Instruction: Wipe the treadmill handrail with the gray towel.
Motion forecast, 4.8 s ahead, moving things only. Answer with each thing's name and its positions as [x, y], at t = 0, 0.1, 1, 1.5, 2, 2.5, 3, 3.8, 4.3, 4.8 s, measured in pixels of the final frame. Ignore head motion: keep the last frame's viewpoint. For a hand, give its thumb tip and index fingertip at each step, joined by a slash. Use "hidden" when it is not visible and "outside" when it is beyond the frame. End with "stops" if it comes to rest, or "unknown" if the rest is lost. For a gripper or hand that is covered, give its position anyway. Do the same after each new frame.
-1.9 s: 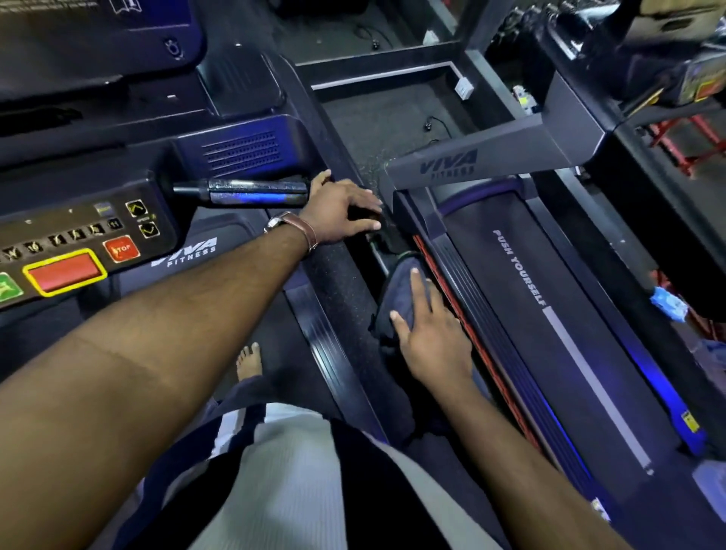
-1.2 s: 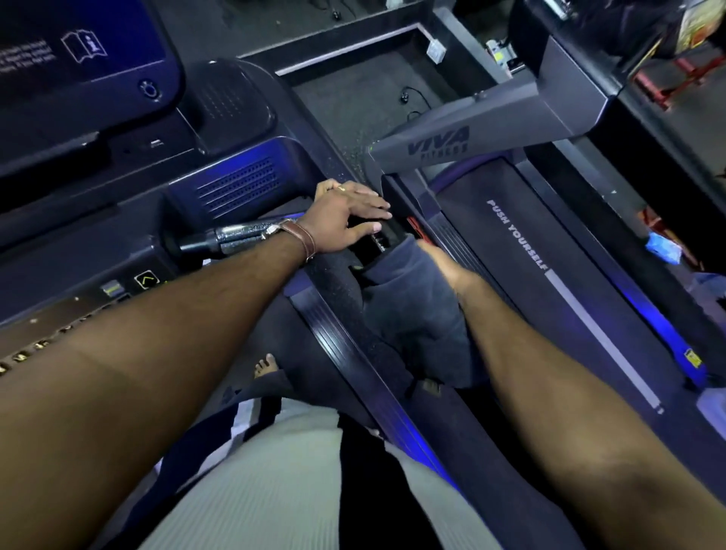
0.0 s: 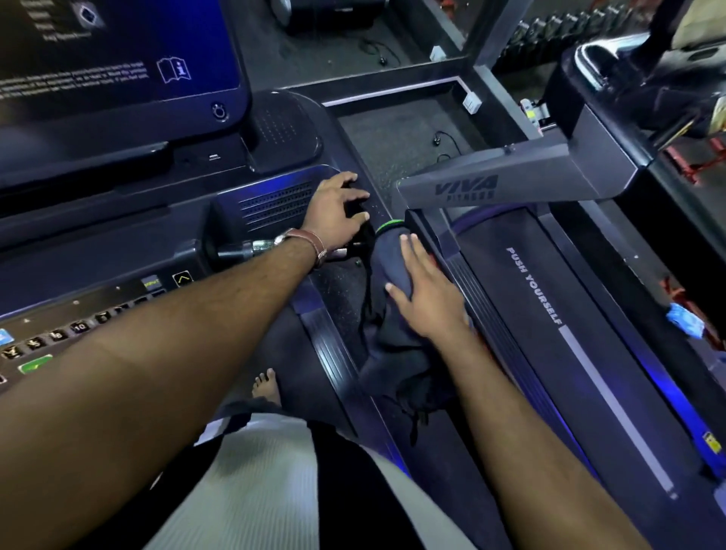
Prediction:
gray towel with green underside: [403, 315] [399, 310] [376, 261] [379, 243] [360, 222] [335, 204] [328, 199] [336, 209] [354, 217] [364, 259]
left hand: [364, 215]/[365, 196] [364, 215]/[365, 193] [318, 185]/[329, 159] [293, 177]/[302, 144] [286, 178]/[301, 144] [266, 199]/[271, 159] [274, 212]/[271, 175] [259, 219]/[238, 218] [256, 226]/[243, 229] [253, 232]/[241, 238]
right hand: [386, 288]/[402, 240] [397, 268]/[412, 256] [361, 206]/[388, 190] [349, 204]/[361, 171] [334, 153]/[342, 129] [288, 115]/[291, 91] [250, 126]/[246, 100] [289, 222]/[249, 211] [350, 186]/[303, 158] [344, 274]/[344, 227]

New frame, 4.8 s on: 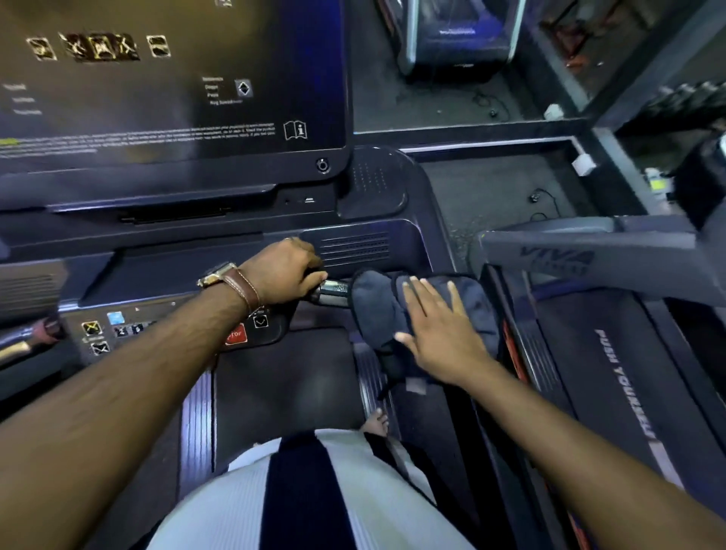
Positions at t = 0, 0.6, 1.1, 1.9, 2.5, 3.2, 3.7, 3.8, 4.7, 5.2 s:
gray towel with green underside: [422, 320] [366, 325] [352, 321] [340, 314] [339, 314] [340, 313] [350, 311] [351, 310] [192, 363] [3, 373]
left hand: [324, 273]/[313, 276] [300, 276]/[305, 277] [291, 277]/[296, 275] [292, 274]/[301, 275] [294, 276]/[301, 273] [293, 280]/[294, 278] [306, 302]/[307, 278] [307, 299]/[307, 280] [107, 375]/[82, 335] outside
right hand: [399, 330]/[409, 284] [322, 306]/[325, 281] [337, 308]/[349, 279] [318, 294]/[333, 276] [320, 290]/[334, 283] [353, 319]/[356, 283] [337, 318]/[347, 280] [350, 318]/[356, 284] [156, 332]/[123, 299] [14, 348]/outside

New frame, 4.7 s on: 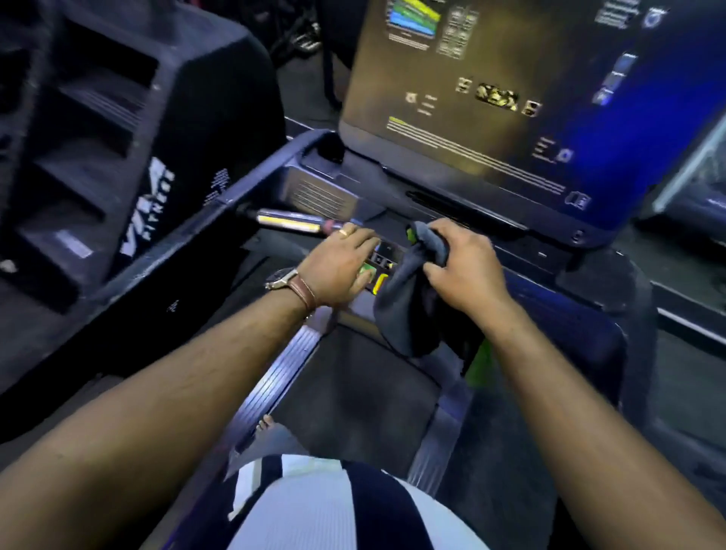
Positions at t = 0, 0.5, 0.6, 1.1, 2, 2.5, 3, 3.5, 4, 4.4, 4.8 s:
gray towel with green underside: [422, 297] [302, 234] [299, 234] [289, 234] [287, 237] [288, 237] [292, 239] [296, 241] [304, 231] [252, 233] [128, 312]
left hand: [364, 270]/[367, 240] [257, 244]/[262, 220] [251, 239]/[257, 219] [241, 229]/[256, 217] [245, 241]/[250, 213] [241, 236]/[249, 219] [241, 236]/[248, 213] [243, 236]/[249, 213] [244, 252]/[249, 214] [209, 253]/[209, 223] [4, 352]/[5, 330]
right hand: [421, 263]/[420, 233] [315, 225]/[321, 183] [311, 227]/[316, 198] [301, 237]/[301, 209] [280, 221]/[296, 214] [283, 226]/[303, 213] [284, 230]/[298, 210] [298, 234]/[301, 216] [291, 233]/[275, 212] [231, 224]/[204, 211] [63, 314]/[41, 283]

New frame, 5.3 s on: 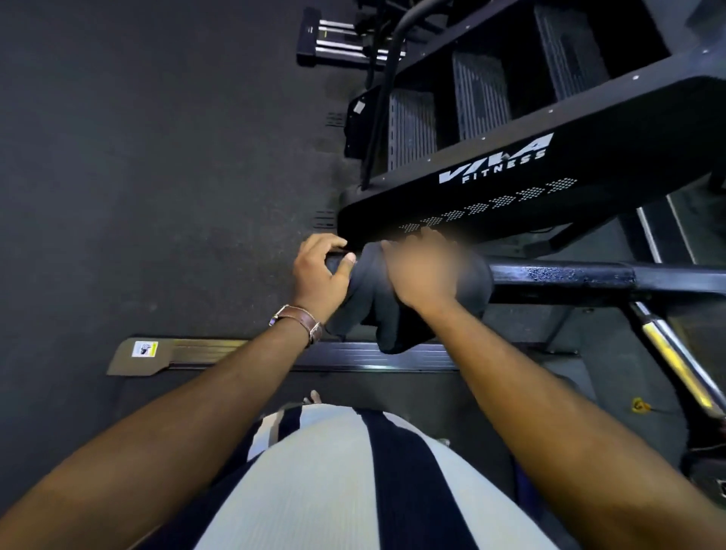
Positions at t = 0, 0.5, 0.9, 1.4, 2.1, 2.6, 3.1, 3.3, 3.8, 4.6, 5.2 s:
gray towel with green underside: [403, 293] [369, 284] [362, 286] [378, 286] [387, 292] [410, 281] [434, 271] [410, 297] [419, 286] [429, 302] [505, 292]
left hand: [346, 257]/[345, 249] [311, 259]/[325, 255] [316, 270]/[329, 273] [333, 266]/[342, 263] [324, 281]/[328, 264] [336, 244]/[343, 254] [335, 245]/[336, 270] [336, 244]/[338, 263] [344, 245]/[338, 268] [410, 248]/[388, 265] [432, 251]/[414, 260]
right hand: [386, 246]/[412, 253] [322, 245]/[341, 245] [324, 248]/[336, 248] [360, 261]/[368, 268] [348, 276]/[340, 257] unknown

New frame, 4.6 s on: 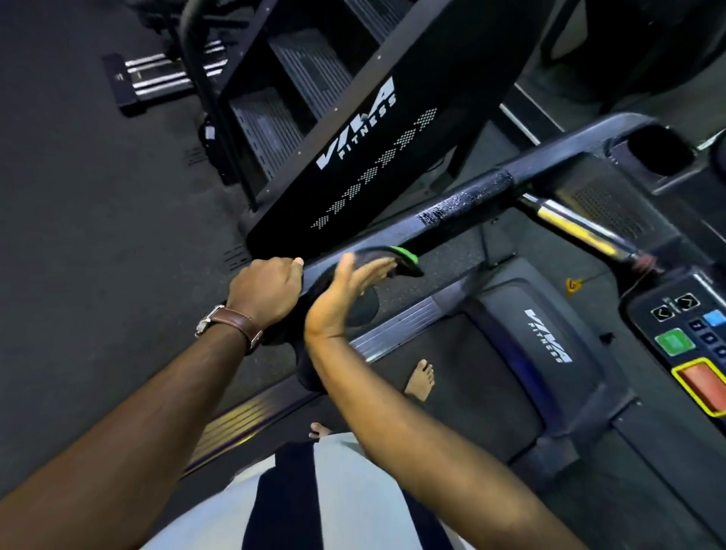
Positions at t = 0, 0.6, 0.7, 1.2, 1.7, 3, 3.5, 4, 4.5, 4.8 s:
gray towel with green underside: [346, 297] [408, 249] [408, 248] [436, 223] [448, 214] [489, 205] [501, 206] [520, 192] [493, 213] [495, 207]
left hand: [298, 256]/[288, 283] [321, 248]/[312, 264] [337, 245]/[328, 262] [340, 240]/[333, 258] [369, 223]/[354, 253] [403, 210]/[381, 238] [458, 186]/[434, 208] [490, 165]/[460, 192] [487, 166]/[458, 191] [482, 172]/[459, 192]
right hand: [349, 251]/[387, 257] [355, 248]/[366, 246] [378, 219]/[396, 222] [399, 213]/[415, 217] [412, 222]/[414, 202] [457, 188]/[459, 188] [477, 162]/[483, 175] [510, 163]/[508, 159] [536, 165]/[546, 179] [537, 165]/[547, 175]

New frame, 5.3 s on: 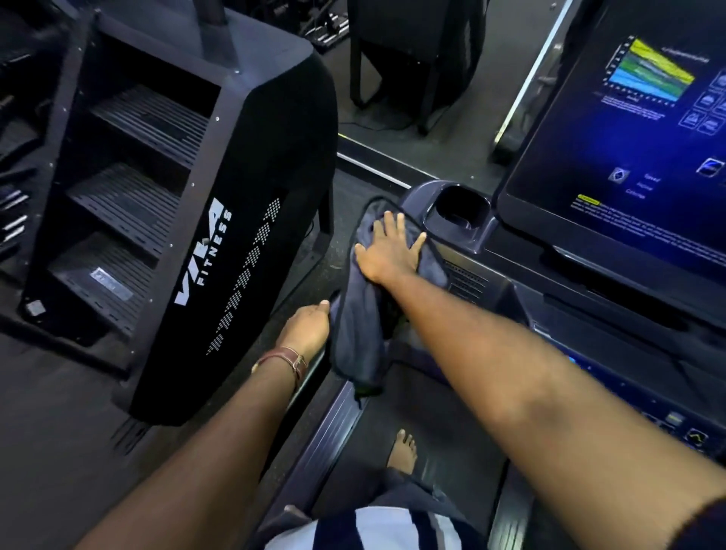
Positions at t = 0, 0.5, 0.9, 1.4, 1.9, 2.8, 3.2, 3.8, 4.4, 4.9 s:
gray towel with green underside: [374, 289] [380, 281] [382, 257] [371, 282] [394, 261] [403, 260] [411, 258] [408, 267] [416, 265] [417, 268]
left hand: [325, 301]/[324, 315] [354, 275]/[328, 290] [357, 263]/[345, 282] [340, 276]/[333, 279] [353, 274]/[347, 277] [390, 229]/[378, 242] [406, 221]/[396, 227] [393, 218]/[385, 230] stops
right hand: [357, 250]/[372, 235] [368, 229]/[382, 232] [399, 198]/[408, 203] [354, 244]/[360, 242] [419, 248]/[421, 220] [430, 236]/[440, 217] [416, 220]/[441, 209] [439, 205]/[482, 205] [427, 200]/[450, 220] [422, 201]/[453, 231]

